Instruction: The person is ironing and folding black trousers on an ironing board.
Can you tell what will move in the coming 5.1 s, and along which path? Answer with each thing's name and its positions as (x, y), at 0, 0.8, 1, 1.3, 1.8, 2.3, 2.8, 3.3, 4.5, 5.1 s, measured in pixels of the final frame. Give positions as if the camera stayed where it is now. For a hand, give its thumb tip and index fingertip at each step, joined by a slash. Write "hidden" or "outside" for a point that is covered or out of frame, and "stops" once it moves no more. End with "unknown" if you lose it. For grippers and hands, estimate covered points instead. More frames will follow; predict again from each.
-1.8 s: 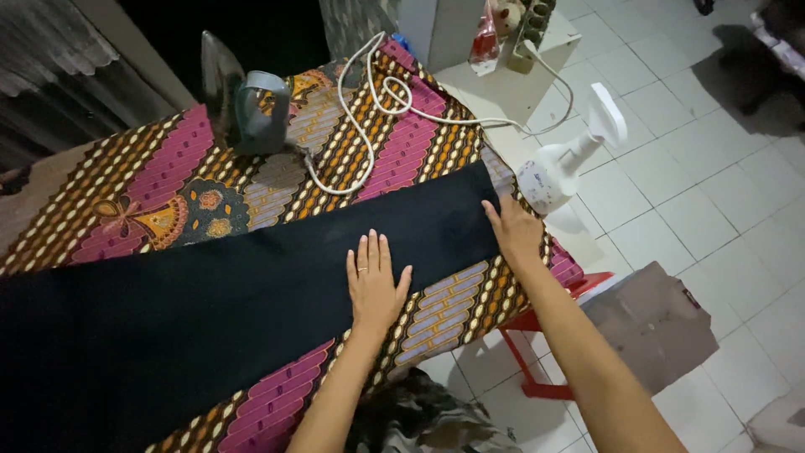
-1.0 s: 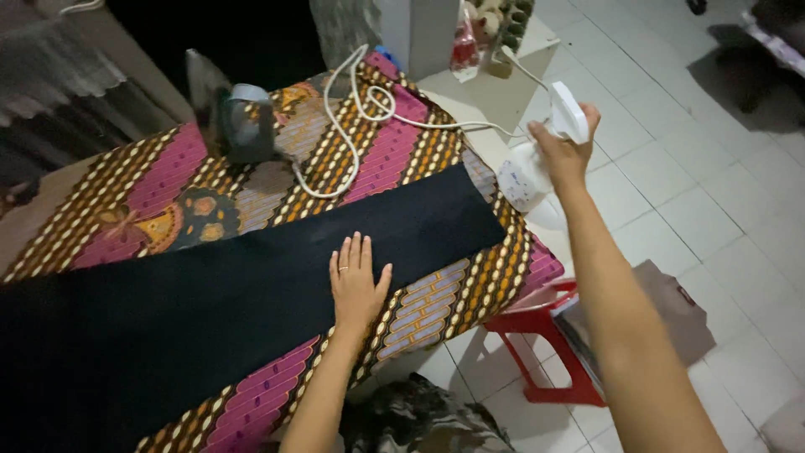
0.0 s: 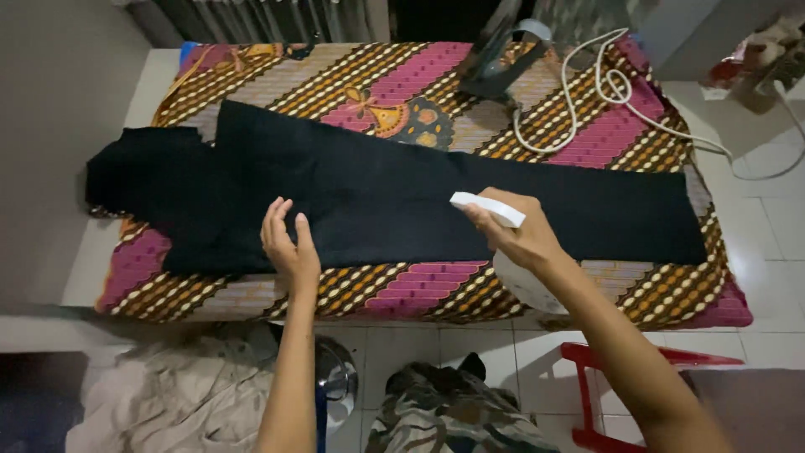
white spray bottle: (518, 258) (672, 355) (707, 362) (762, 298) (764, 229) (775, 240) stops
grey electric iron with white cord: (501, 60) (501, 60) (501, 60) (501, 60) (501, 60) (501, 60) (501, 60) (496, 36) (580, 184) (602, 198)
left hand: (300, 215)/(289, 201) (460, 188)/(459, 174) (519, 200)/(521, 185) (580, 217)/(583, 198) (599, 219)/(596, 194) (591, 214)/(593, 196) (435, 147)/(431, 132) (403, 134)/(400, 121) (521, 176)/(508, 143) (521, 176)/(509, 142)
right hand: (469, 207)/(471, 220) (708, 267)/(694, 280) (783, 275)/(765, 287) outside outside (761, 237)/(785, 246) (530, 88)/(546, 70) (517, 41)/(530, 23) (582, 142)/(593, 162) (610, 158)/(621, 182)

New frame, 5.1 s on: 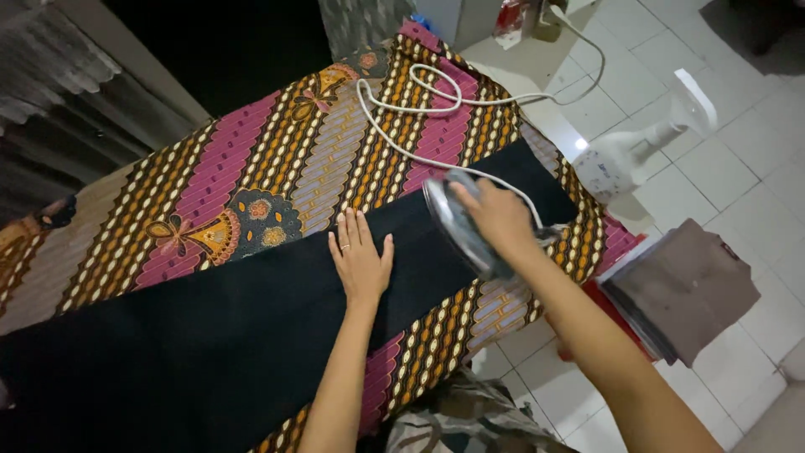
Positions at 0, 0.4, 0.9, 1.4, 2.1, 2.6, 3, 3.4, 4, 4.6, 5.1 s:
grey electric iron with white cord: (470, 226) (523, 221) (430, 217) (499, 204) (509, 186) (536, 200) (544, 175) (545, 172) (570, 231) (485, 170) (496, 221)
left hand: (388, 237)/(356, 212) (438, 280)/(431, 239) (437, 306)/(433, 306) (428, 226)/(405, 199) stops
right hand: (454, 188)/(478, 197) (515, 175)/(536, 193) (405, 179)/(428, 184) (478, 162)/(505, 176) (490, 141)/(515, 155) (521, 168)/(548, 176) (536, 124)/(558, 143) (538, 123)/(559, 144) (565, 186)/(586, 196) (464, 128)/(487, 144) (478, 187)/(503, 198)

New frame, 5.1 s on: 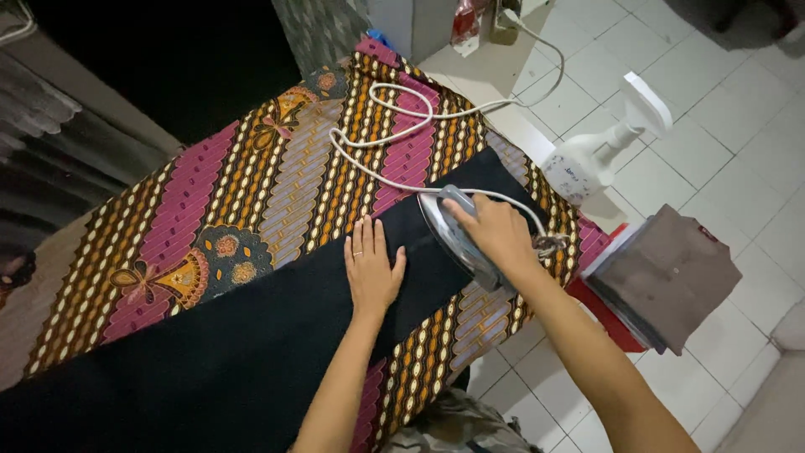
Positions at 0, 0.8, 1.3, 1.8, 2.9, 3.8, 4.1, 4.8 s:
grey electric iron with white cord: (465, 239) (486, 269) (471, 201) (524, 230) (434, 275) (342, 362) (343, 371) (383, 304)
left hand: (400, 249)/(375, 221) (401, 248)/(375, 221) (398, 249)/(374, 222) (402, 256)/(376, 229) (367, 375)/(289, 370) (313, 418)/(240, 435) (308, 417)/(237, 434) (305, 419)/(238, 433)
right hand: (446, 205)/(474, 212) (470, 235)/(498, 243) (453, 154)/(484, 165) (517, 183)/(543, 193) (394, 247)/(422, 232) (292, 363)/(332, 329) (300, 375)/(339, 340) (338, 294)/(374, 274)

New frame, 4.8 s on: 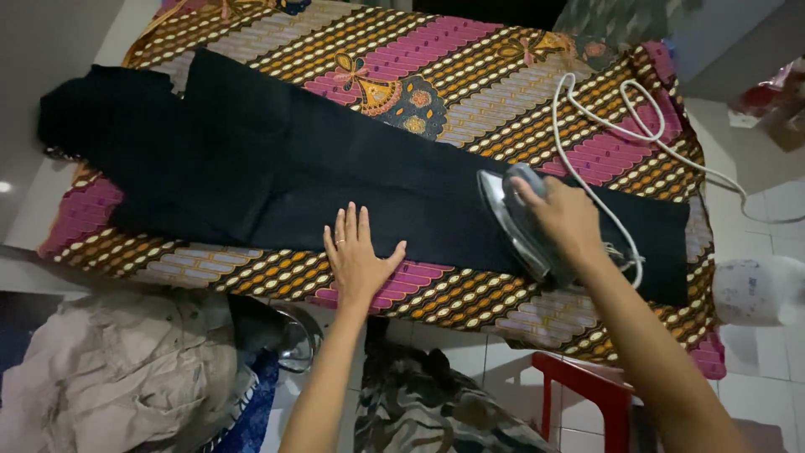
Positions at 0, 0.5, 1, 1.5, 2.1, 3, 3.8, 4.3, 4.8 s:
grey electric iron with white cord: (528, 224) (417, 196) (394, 223) (361, 203) (355, 211) (328, 202) (310, 208) (245, 220) (275, 205)
black trousers: (340, 176) (340, 176) (340, 176) (340, 176) (340, 176) (340, 176) (337, 158) (329, 158) (318, 155)
left hand: (400, 243)/(360, 207) (396, 240)/(347, 206) (337, 238)/(295, 211) (337, 241)/(287, 214) (338, 242)/(285, 215) (330, 242)/(274, 219) (209, 200)/(204, 201) (201, 179)/(199, 178) (202, 182)/(204, 181)
right hand: (513, 185)/(539, 201) (387, 169)/(422, 176) (367, 202)/(402, 203) (327, 181)/(367, 181) (322, 185)/(361, 187) (292, 171)/(335, 175) (274, 187)/(316, 184) (207, 220)/(250, 203) (248, 204)/(287, 188)

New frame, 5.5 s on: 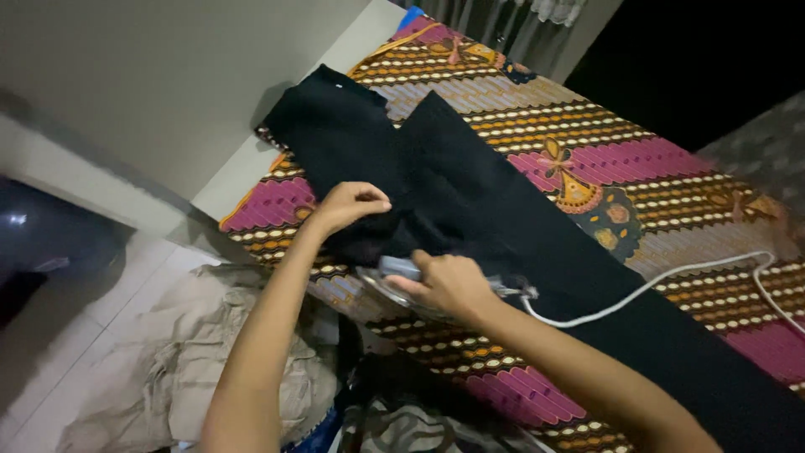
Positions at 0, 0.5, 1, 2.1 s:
grey electric iron with white cord: (415, 284) (359, 282) (387, 287) (608, 290)
left hand: (386, 209)/(385, 207) (276, 221)/(280, 214) (286, 220)/(290, 213) (546, 288)/(537, 234)
right hand: (392, 282)/(426, 274) (329, 275)/(366, 267) (358, 274)/(395, 268) (612, 255)/(631, 279)

